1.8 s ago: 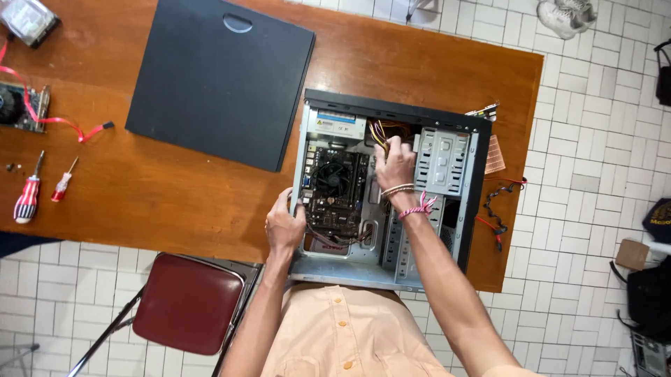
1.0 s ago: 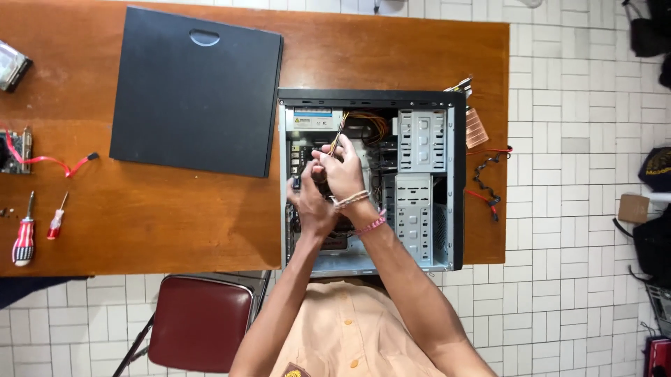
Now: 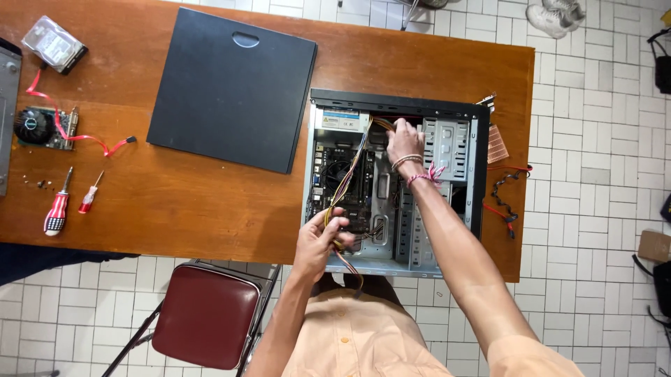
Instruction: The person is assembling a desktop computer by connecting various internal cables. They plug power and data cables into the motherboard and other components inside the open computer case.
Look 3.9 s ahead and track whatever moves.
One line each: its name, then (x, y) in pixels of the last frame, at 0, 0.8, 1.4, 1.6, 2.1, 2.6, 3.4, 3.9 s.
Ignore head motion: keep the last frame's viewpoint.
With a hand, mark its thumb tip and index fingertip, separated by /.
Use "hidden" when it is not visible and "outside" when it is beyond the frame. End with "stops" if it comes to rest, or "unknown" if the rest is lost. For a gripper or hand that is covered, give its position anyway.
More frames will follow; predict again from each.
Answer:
multicolored power supply cable bundle: (344, 186) (362, 170) (347, 164) (345, 164) (346, 171) (354, 172) (360, 183) (362, 186)
left hand: (338, 219)/(340, 208) (364, 208)/(342, 182) (325, 189)/(332, 204) (321, 185)/(327, 200) (329, 196)/(334, 202) (338, 200)/(345, 199) (353, 217)/(359, 214) (351, 216)/(360, 214)
right hand: (389, 133)/(394, 129) (369, 157)/(371, 149) (390, 141)/(394, 119) (380, 139)/(382, 124) (382, 144)/(376, 115) (377, 178)/(370, 179) (378, 224)/(371, 226) (380, 221)/(372, 219)

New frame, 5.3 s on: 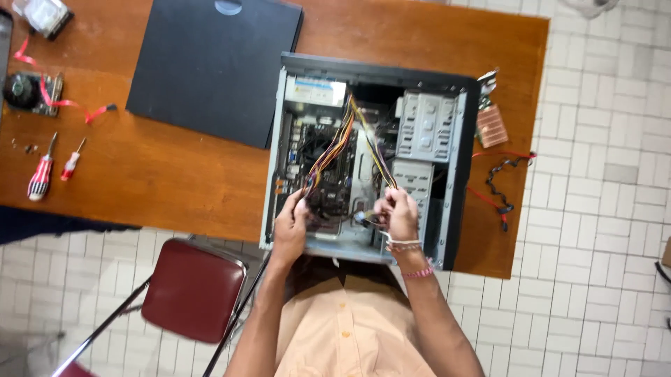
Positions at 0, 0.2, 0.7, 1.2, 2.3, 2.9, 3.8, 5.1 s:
multicolored power supply cable bundle: (333, 152) (335, 149) (357, 151) (350, 163) (356, 161) (373, 164) (384, 156) (374, 162)
yellow and black CPU power cable: hidden hidden hidden (354, 163) (335, 152) (302, 129) (330, 151) (338, 146)
left hand: (302, 203)/(307, 189) (292, 194)/(298, 187) (325, 209)/(330, 202) (314, 219)/(322, 214) (342, 199)/(338, 180) (265, 166)/(267, 155) (306, 167)/(311, 152) (304, 137)/(308, 137)
right hand: (391, 188)/(387, 197) (409, 180)/(404, 194) (378, 199)/(367, 204) (347, 211)/(349, 218) (342, 213)/(348, 210) (371, 214)/(375, 215) (393, 207)/(397, 210) (373, 217)/(372, 220)

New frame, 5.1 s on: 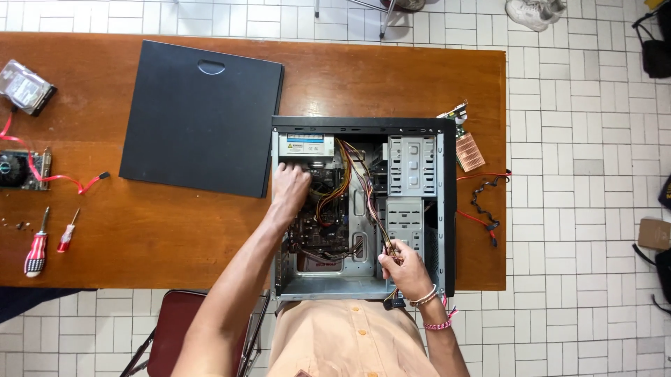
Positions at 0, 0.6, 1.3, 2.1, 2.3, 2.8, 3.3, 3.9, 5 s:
multicolored power supply cable bundle: (372, 204) (373, 204) (372, 204) (370, 205) (371, 205) (373, 205) (380, 198) (376, 189) (351, 217)
yellow and black CPU power cable: (333, 186) (341, 174) (307, 135) (330, 170) (318, 198) stops
left hand: (300, 181)/(303, 180) (332, 179)/(333, 180) (294, 132)/(274, 137) (333, 190)/(325, 185) (351, 228)/(348, 218) (333, 215)/(330, 203) (354, 226)/(342, 210) (328, 218)/(360, 198) (351, 214)/(365, 219)
right hand: (379, 257)/(379, 260) (381, 256)/(380, 259) (378, 257)/(379, 260) (376, 257)/(377, 260) (377, 257)/(378, 260) (381, 255)/(381, 257) (388, 244)/(388, 245) (386, 207)/(384, 209) (357, 272)/(349, 273)

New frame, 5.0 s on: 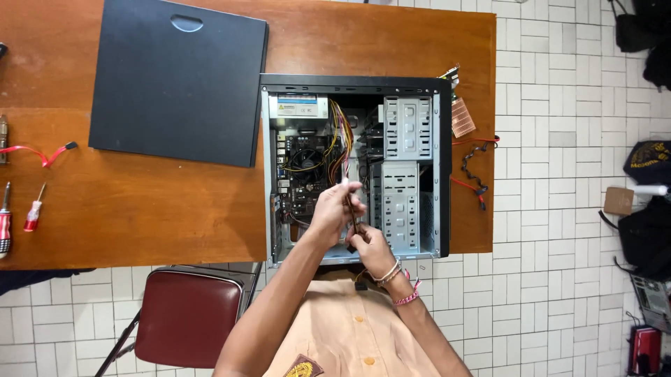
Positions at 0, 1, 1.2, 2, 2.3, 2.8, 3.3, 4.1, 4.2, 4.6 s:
multicolored power supply cable bundle: (346, 183) (336, 173) (335, 170) (342, 164) (359, 141) (343, 135) (340, 138) (342, 129) (342, 128) (362, 119)
left hand: (347, 179)/(361, 184) (332, 190)/(343, 184) (328, 192)/(338, 185) (333, 171)/(326, 156) (359, 142)/(359, 138) (348, 140)/(349, 141) (340, 139)/(345, 146) (360, 140)/(350, 149) (360, 146)/(347, 149) (361, 129)/(358, 133)
right hand: (353, 238)/(345, 240) (369, 199)/(365, 195) (352, 172)/(338, 169) (335, 171)/(339, 176) (341, 154)/(349, 167) (345, 152)/(357, 145) (347, 191)/(366, 165) (342, 145)/(340, 137) (343, 141)/(342, 136) (369, 130)/(365, 115)

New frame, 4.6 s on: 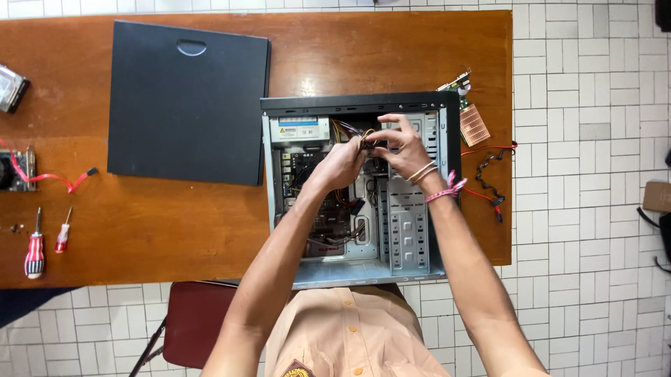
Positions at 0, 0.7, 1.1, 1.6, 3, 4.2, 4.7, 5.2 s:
multicolored power supply cable bundle: (365, 140) (342, 132) (343, 133) (341, 136) (341, 139) (347, 131) stops
yellow and black CPU power cable: (315, 182) (315, 182) (315, 182) (315, 182) (315, 182) (315, 182) (337, 163) (338, 184)
left hand: (364, 152)/(361, 155) (369, 140)/(366, 143) (366, 143)/(365, 146) (373, 138)/(370, 139) (385, 130)/(379, 131) (382, 118)/(384, 115) (325, 177)/(329, 162) (312, 186)/(318, 180)
right hand: (372, 150)/(367, 137) (405, 135)/(406, 121) (405, 134)/(406, 120) (406, 136)/(406, 120) (409, 135)/(410, 122) (409, 137)/(411, 121) (408, 138)/(410, 123) (404, 154)/(402, 147)

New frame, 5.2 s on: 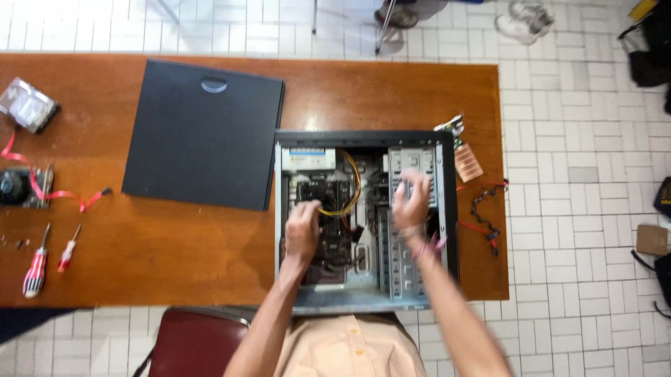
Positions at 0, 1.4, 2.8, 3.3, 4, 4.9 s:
yellow and black CPU power cable: (341, 210) (327, 216) (344, 193) (350, 178) (355, 178) (356, 180)
left hand: (316, 212)/(322, 206) (308, 238)/(308, 220) (296, 223)/(264, 203) (290, 220)/(272, 203) (291, 217)/(276, 203) (292, 218)/(278, 204)
right hand: (403, 185)/(402, 178) (316, 239)/(319, 232) (330, 221)/(331, 213) (315, 187)/(314, 183) (316, 185)/(317, 191) (312, 186)/(314, 193)

